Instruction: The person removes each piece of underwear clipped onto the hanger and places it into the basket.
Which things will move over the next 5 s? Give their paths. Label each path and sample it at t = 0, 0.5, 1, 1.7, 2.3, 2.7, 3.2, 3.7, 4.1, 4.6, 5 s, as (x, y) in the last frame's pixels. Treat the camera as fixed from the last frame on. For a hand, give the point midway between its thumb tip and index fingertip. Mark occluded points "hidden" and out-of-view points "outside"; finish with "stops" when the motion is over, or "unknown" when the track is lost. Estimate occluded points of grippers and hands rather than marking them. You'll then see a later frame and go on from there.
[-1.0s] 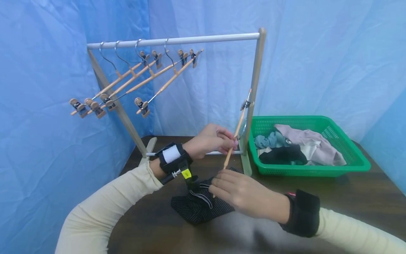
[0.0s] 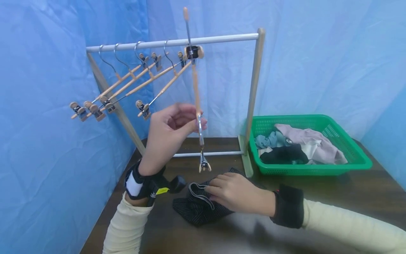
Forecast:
wooden clip hanger: (199, 113) (189, 125) (190, 132) (180, 130) (178, 129) stops
black striped underwear: (204, 202) (204, 202) (204, 202) (205, 199) (209, 197) (221, 188) (239, 159) (277, 142) (293, 127) (291, 128) (282, 136)
left hand: (200, 117) (191, 128) (191, 135) (183, 135) (181, 134) stops
right hand: (206, 194) (207, 208) (214, 202) (214, 196) (211, 187) (215, 172) (238, 142) (272, 123) (291, 108) (287, 109) (279, 118)

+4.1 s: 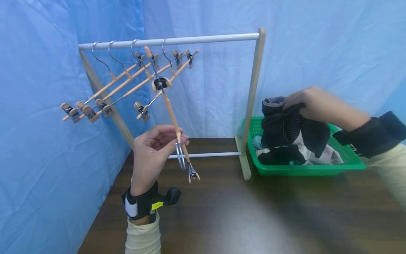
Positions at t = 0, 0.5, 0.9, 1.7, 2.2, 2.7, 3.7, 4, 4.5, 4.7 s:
wooden clip hanger: (177, 129) (175, 130) (175, 130) (176, 130) (178, 130) (181, 131) (191, 129) (191, 118) (195, 112) (197, 115)
black striped underwear: (293, 128) (290, 128) (282, 137) (275, 147) (277, 150) stops
left hand: (180, 135) (178, 135) (178, 135) (178, 134) (180, 135) (183, 135) (192, 133) (191, 121) (195, 116) (198, 117)
right hand: (290, 108) (286, 110) (277, 118) (268, 132) (270, 143) (268, 141) (244, 106) stops

